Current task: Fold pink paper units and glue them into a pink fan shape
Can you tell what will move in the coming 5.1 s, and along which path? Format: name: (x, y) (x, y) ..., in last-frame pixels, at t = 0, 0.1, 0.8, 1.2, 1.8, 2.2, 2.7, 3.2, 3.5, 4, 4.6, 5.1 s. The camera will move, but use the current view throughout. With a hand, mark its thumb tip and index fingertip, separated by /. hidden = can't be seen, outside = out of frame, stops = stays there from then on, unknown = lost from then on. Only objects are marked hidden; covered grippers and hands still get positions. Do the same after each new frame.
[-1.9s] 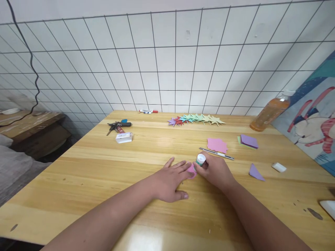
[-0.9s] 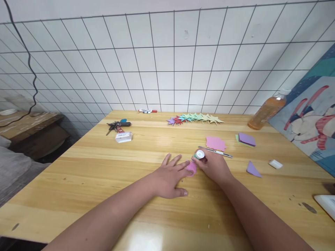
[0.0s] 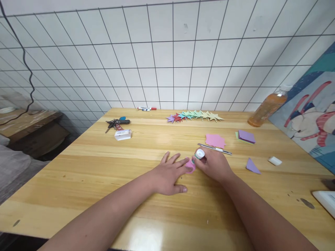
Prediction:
green and white glue stick: (199, 155) (199, 156) (201, 158) (206, 155) (198, 156) (199, 154) (216, 139) (247, 131) (243, 139) (238, 137) stops
pink paper fan: (191, 165) (191, 166) hidden hidden hidden hidden (190, 164) (185, 158) (185, 158) (185, 159) (187, 160) (188, 161)
small folded pink paper unit: hidden hidden hidden (203, 153) (203, 153) (203, 153) (203, 153) (203, 153) (203, 153) (203, 153) (200, 153) (194, 158)
right hand: (196, 157)/(200, 159) (196, 158)/(200, 160) (197, 161)/(201, 162) (201, 156)/(204, 157) (195, 159)/(198, 159) (195, 157)/(197, 157) (213, 142)/(218, 136) (242, 136)/(248, 133) (237, 141)/(245, 139) (240, 140)/(254, 129) (203, 155)/(204, 156) (198, 156)/(199, 158)

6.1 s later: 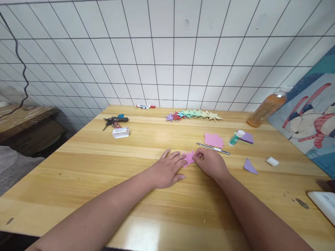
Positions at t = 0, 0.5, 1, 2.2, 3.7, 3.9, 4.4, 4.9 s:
pink paper fan: (187, 160) (187, 159) (187, 158) (186, 157) (186, 158) (187, 159) (176, 153) (180, 153)
left hand: (185, 177)/(188, 164) (185, 177)/(190, 162) (186, 178)/(191, 162) (187, 177)/(191, 163) (187, 178)/(191, 164) (183, 171)/(185, 165) (175, 152)/(178, 153) (181, 159)/(179, 148)
right hand: (196, 158)/(196, 159) (195, 158)/(196, 161) (195, 158)/(196, 160) (196, 157)/(196, 159) (187, 155)/(192, 155) (194, 151)/(194, 152) (189, 160)/(183, 146) (188, 153)/(186, 153)

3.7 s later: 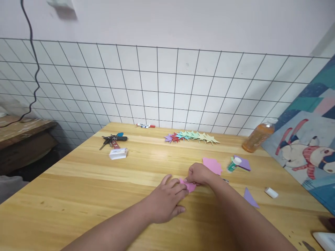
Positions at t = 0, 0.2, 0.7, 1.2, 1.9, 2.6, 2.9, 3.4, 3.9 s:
pink paper fan: (186, 185) (187, 189) (180, 185) (183, 185) (188, 179) (179, 184) (180, 185) (180, 187) (183, 198)
left hand: (186, 211)/(190, 193) (182, 202)/(185, 194) (175, 179)/(177, 180) (180, 188)/(179, 174) (173, 174)/(173, 172) (178, 179)/(178, 180) (181, 183)/(179, 183) (179, 183)/(178, 184) (178, 189)/(181, 183)
right hand: (186, 181)/(191, 181) (193, 177)/(193, 178) (189, 188)/(183, 172) (187, 180)/(185, 180) (191, 181)/(188, 183) (187, 182)/(186, 169) (183, 181)/(182, 181) (183, 182)/(182, 181) (192, 185)/(187, 188)

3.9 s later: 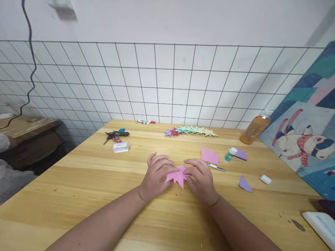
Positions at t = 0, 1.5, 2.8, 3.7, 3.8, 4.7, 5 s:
pink paper fan: (177, 176) (178, 159) stops
pink square paper sheet: (210, 156) (210, 156) (208, 154) (176, 173) stops
left hand: (175, 176)/(178, 171) (173, 171)/(178, 166) (179, 183)/(182, 177) (175, 169)/(179, 166) (175, 169)/(178, 166) (179, 174)/(179, 173) (180, 175)/(179, 175)
right hand: (189, 173)/(184, 174) (198, 161)/(197, 151) (210, 159)/(210, 161) (183, 180)/(178, 180) (183, 180)/(177, 179) (182, 170)/(181, 169) (181, 171)/(179, 172)

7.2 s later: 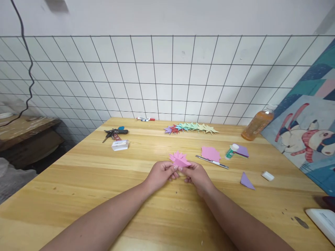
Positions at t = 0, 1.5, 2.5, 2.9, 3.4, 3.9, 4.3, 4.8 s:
pink square paper sheet: (181, 162) (190, 156) (180, 165) (181, 164) (179, 163) (178, 163) (176, 161) (178, 165)
left hand: (179, 166)/(178, 174) (175, 165)/(174, 171) (179, 171)/(176, 178) (177, 170)/(175, 176) (175, 167)/(172, 173) (172, 164)/(169, 173) (170, 160)/(172, 168) (173, 166)/(175, 165)
right hand: (179, 167)/(180, 166) (193, 158)/(195, 161) (181, 167)/(182, 170) (183, 165)/(185, 169) (184, 165)/(186, 168) (184, 165)/(185, 169) (184, 163)/(185, 166) (182, 171)/(180, 156)

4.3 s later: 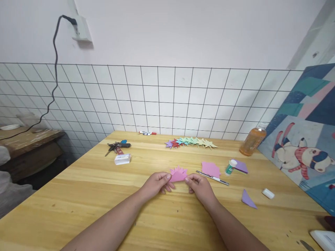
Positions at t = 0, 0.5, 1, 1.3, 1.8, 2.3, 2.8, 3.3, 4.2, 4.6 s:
left hand: (171, 175)/(173, 183) (175, 181)/(177, 180) (174, 182)/(177, 179) (175, 182)/(177, 180) (174, 181)/(174, 173) (175, 183)/(175, 180) (177, 186)/(178, 183) (177, 182)/(179, 189) (178, 183)/(180, 188) (180, 183)/(179, 185)
right hand: (185, 178)/(186, 182) (183, 186)/(182, 171) (184, 190)/(179, 177) (186, 186)/(180, 186) (186, 185)/(178, 179) (183, 187)/(179, 183) (181, 185)/(180, 185) (182, 183)/(181, 185) (183, 181)/(183, 184) (182, 181)/(187, 166)

